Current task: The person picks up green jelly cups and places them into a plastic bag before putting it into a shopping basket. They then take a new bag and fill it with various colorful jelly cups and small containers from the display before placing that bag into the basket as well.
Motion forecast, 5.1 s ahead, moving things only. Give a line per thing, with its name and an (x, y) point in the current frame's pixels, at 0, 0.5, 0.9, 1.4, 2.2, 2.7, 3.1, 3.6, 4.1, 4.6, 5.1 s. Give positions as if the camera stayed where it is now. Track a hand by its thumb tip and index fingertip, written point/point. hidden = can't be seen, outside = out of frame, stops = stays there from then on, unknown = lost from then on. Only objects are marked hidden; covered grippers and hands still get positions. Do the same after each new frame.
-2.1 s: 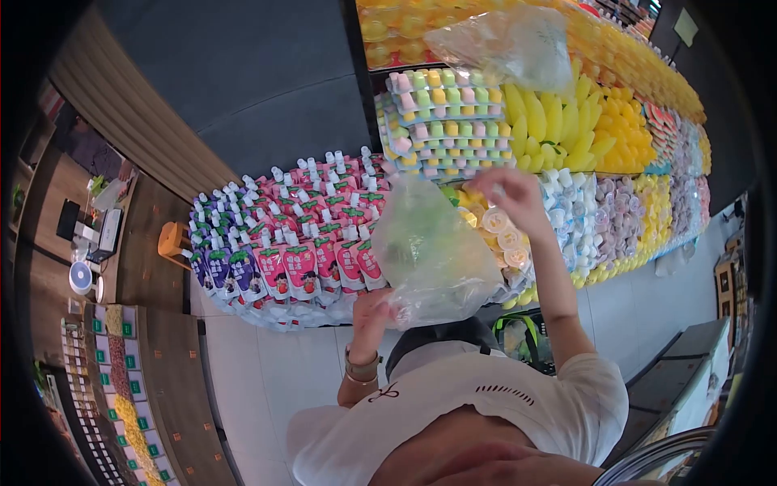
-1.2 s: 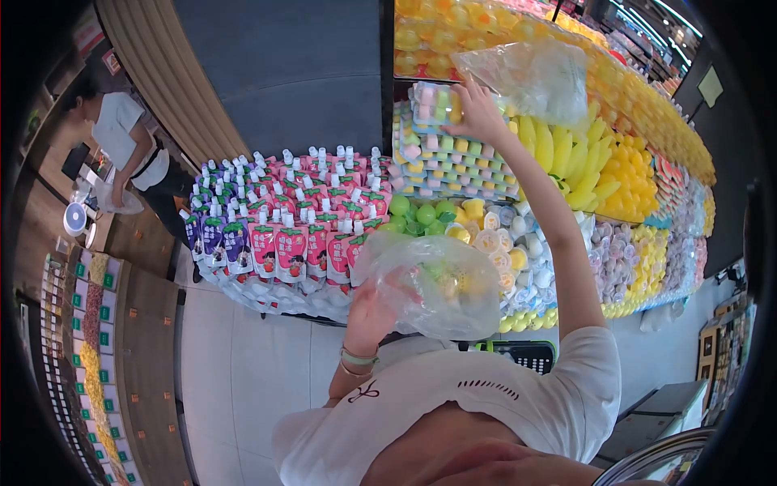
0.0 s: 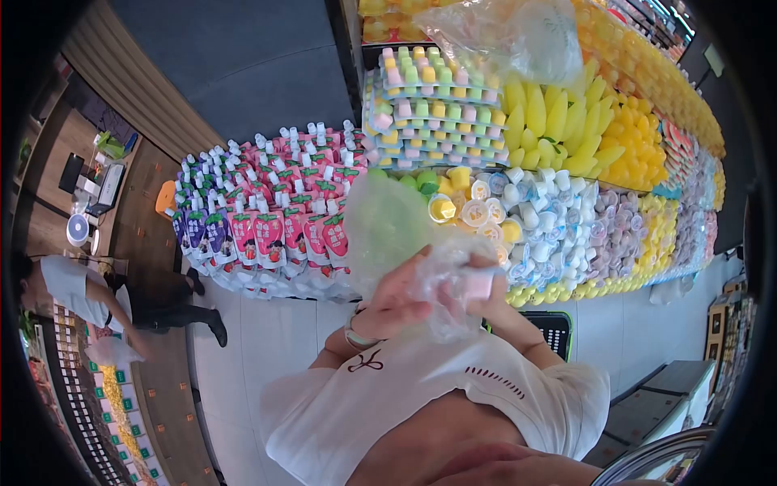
clear plastic bag: (419, 249) (470, 293) (521, 282) (520, 287) (490, 323) (497, 302) (495, 295) (439, 233) (429, 290) (445, 308) (470, 289)
strip of pastel jelly cups: (467, 289) (469, 274) (507, 272) (515, 283) (455, 310) (479, 291) (455, 291) (392, 256) hidden hidden hidden
left hand: (415, 302)/(428, 267) (467, 409)/(467, 398) (449, 302)/(442, 284) (447, 323)/(451, 317) (423, 250)/(445, 238) (456, 313)/(452, 243) (455, 323)/(462, 271) (387, 263)/(396, 239) (351, 256)/(381, 237) (354, 261)/(380, 239) (362, 252)/(384, 228)
right hand: (448, 299)/(455, 265) (466, 252)/(471, 228) (535, 230)/(533, 203) (551, 239)/(555, 206) (491, 320)/(481, 256) (506, 268)/(494, 231) (476, 253)/(482, 218) (508, 287)/(507, 269) (474, 352)/(453, 336) (426, 467)/outside (490, 450)/(465, 480)

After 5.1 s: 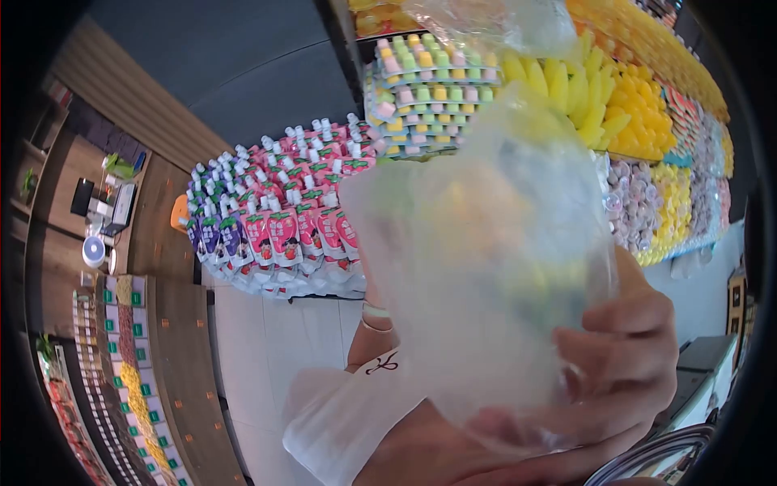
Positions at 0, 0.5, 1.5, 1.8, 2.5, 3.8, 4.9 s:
clear plastic bag: (486, 261) (466, 294) (413, 233) (421, 225) (458, 263) (491, 253) (498, 224)
strip of pastel jelly cups: hidden hidden (331, 283) (330, 272) (405, 294) hidden hidden
strip of pastel jelly cups: (438, 62) (438, 62) (412, 28) (542, 130) (486, 277) (462, 272) hidden
left hand: (376, 239)/(397, 214) (376, 233)/(392, 209) (301, 271)/(312, 242) (299, 268)/(307, 243) (395, 234)/(411, 231) (446, 284)/(473, 271) (427, 279)/(446, 259)
right hand: (517, 426)/(489, 461) (515, 372)/(491, 399) (427, 44)/(428, 18) (567, 130)/(585, 104) (501, 258)/(492, 232) (488, 271)/(502, 191) (589, 229)/(594, 215)

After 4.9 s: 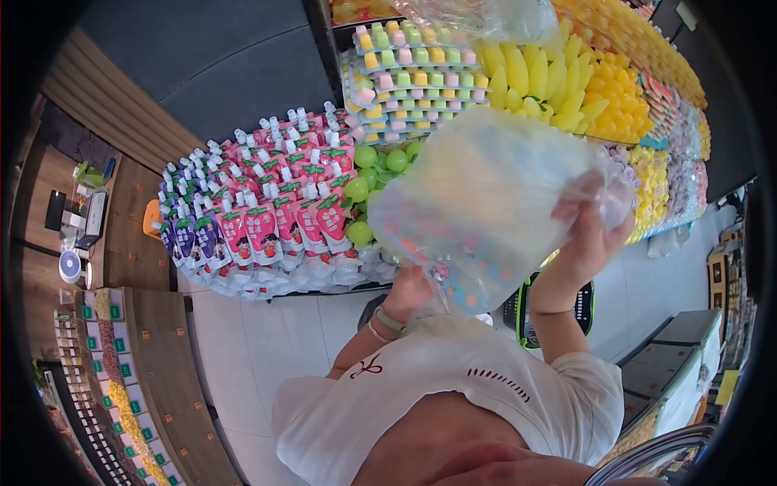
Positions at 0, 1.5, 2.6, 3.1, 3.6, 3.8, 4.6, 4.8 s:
clear plastic bag: (492, 207) (514, 170) (460, 346) (425, 293) (434, 281) (449, 270) (455, 277) (453, 277)
left hand: (417, 267)/(434, 246) (308, 255)/(346, 221) (426, 404)/(438, 399) (409, 328)/(409, 316) (427, 350)/(431, 340) (428, 347)/(433, 338) (421, 342)/(428, 336) (419, 342)/(424, 335)
right hand: (591, 207)/(594, 193) (675, 259)/(656, 231) (558, 401)/(523, 376) (466, 306)/(446, 243) (460, 285)/(432, 224) (435, 131)/(437, 103) (401, 62)/(405, 34) (399, 70)/(407, 33)

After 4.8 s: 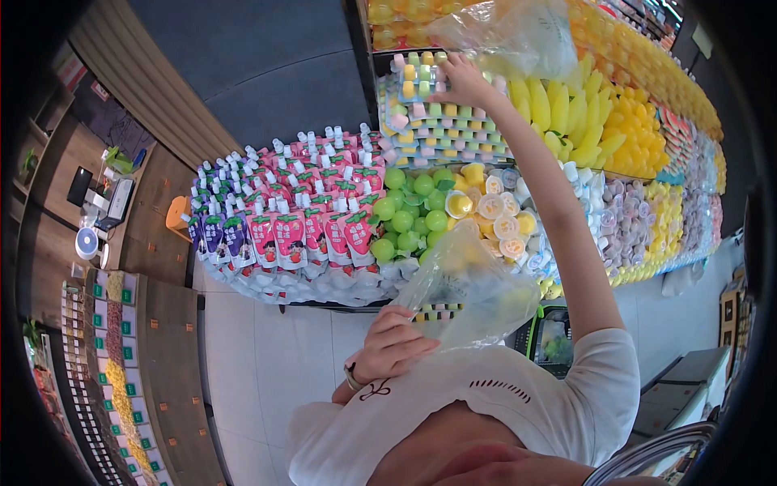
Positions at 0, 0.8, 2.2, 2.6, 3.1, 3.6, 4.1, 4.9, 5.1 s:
clear plastic bag: (467, 292) (464, 288) (446, 319) (442, 328) (463, 346) (499, 346) (496, 198) (483, 170) (467, 181)
strip of pastel jelly cups: (452, 89) (450, 52) (462, 297) (442, 298) hidden hidden hidden hidden hidden
left hand: (431, 350)/(436, 343) (428, 342)/(433, 336) (414, 337)/(415, 336) (392, 352)/(402, 355) (394, 391)/(394, 364) (419, 387)/(408, 353) (380, 210)/(387, 192) (437, 223)/(430, 206) (437, 230)/(417, 216)
right hand: (432, 99)/(441, 64) (448, 65)/(461, 52) (493, 327)/(487, 303) (510, 319)/(506, 313) (562, 333)/(557, 327) (627, 344)/(612, 349) (636, 130)/(628, 117) (517, 196)/(537, 184) (470, 185)/(466, 168)

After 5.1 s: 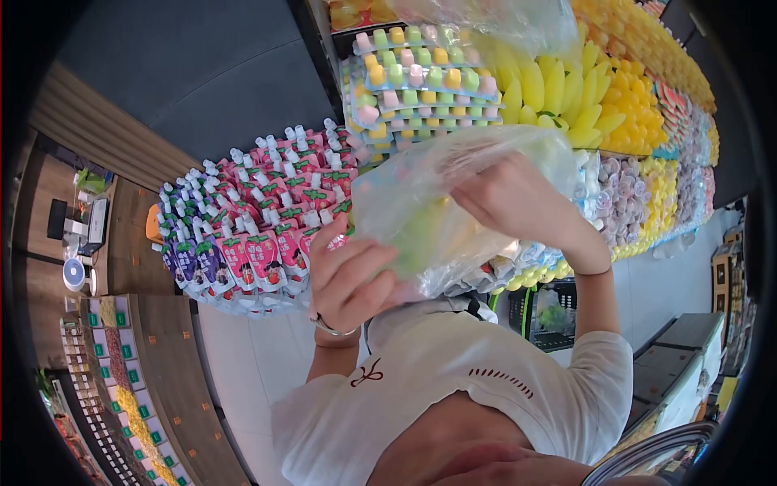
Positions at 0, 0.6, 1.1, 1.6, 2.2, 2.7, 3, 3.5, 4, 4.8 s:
clear plastic bag: (455, 207) (439, 202) (427, 188) (405, 163) (405, 163) (416, 173) (407, 185) (396, 151) (399, 151) (404, 170)
strip of pastel jelly cups: (431, 78) (431, 78) (431, 78) (423, 75) (488, 83) (416, 188) (409, 176) (406, 163) (400, 181) hidden
left hand: (422, 283)/(396, 270) (433, 197)/(390, 160) (347, 218)/(323, 178) (421, 367)/(430, 350) (535, 474)/(558, 484) (349, 183)/(320, 182) (310, 181)/(313, 194) (290, 96)/(291, 102) (261, 99)/(262, 111) (330, 223)/(308, 201)
right hand: (459, 209)/(453, 186) (464, 212)/(457, 210) (480, 223)/(442, 196) (435, 82)/(429, 63) (487, 117)/(500, 94) (455, 185)/(443, 163) (450, 178)/(439, 166) (431, 163)/(423, 158) (466, 151)/(457, 131) (413, 41)/(405, 24)

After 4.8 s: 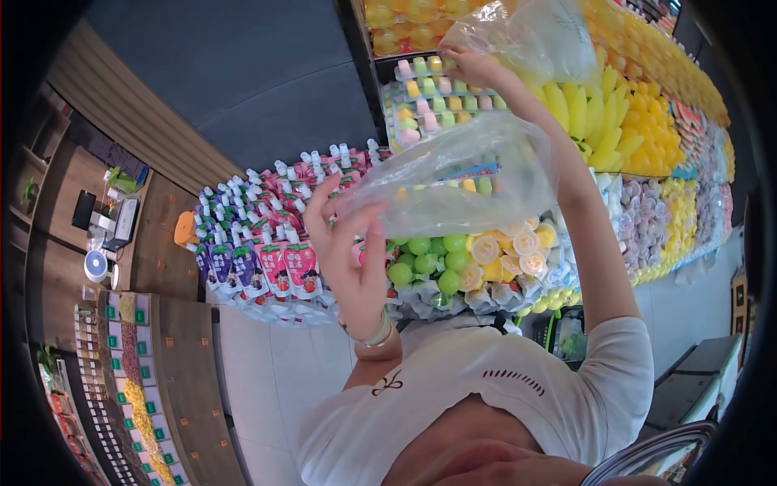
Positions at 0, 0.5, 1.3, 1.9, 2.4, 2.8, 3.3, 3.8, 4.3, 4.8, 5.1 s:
clear plastic bag: (452, 180) (455, 176) (436, 186) (443, 184) (445, 213) (445, 215) (434, 194) (438, 204) (423, 174) (428, 165) (432, 166)
strip of pastel jelly cups: (447, 64) (422, 35) (444, 171) (450, 178) (447, 181) (446, 182) (442, 183) hidden hidden hidden hidden
strip of pastel jelly cups: hidden (456, 85) (456, 85) (456, 85) (456, 85) (455, 85) (436, 67) (517, 126) (430, 181) (453, 182) hidden
left hand: (384, 224)/(368, 201) (398, 213)/(359, 179) (400, 229)/(354, 157) (397, 252)/(366, 181) (404, 266)/(404, 249) (404, 272)/(401, 254) (399, 262)/(356, 193) (409, 244)/(352, 174) (373, 205)/(332, 141) (358, 165)/(332, 118) (367, 165)/(329, 119)
right hand: (449, 70)/(442, 53) (442, 48)/(439, 34) (475, 182)/(470, 167) (483, 106)/(477, 96) (457, 111)/(454, 94) (458, 85)/(457, 71) (463, 73)/(457, 57) (503, 149)/(505, 114) (470, 191)/(454, 170) (467, 186)/(469, 176) (499, 192)/(518, 192)

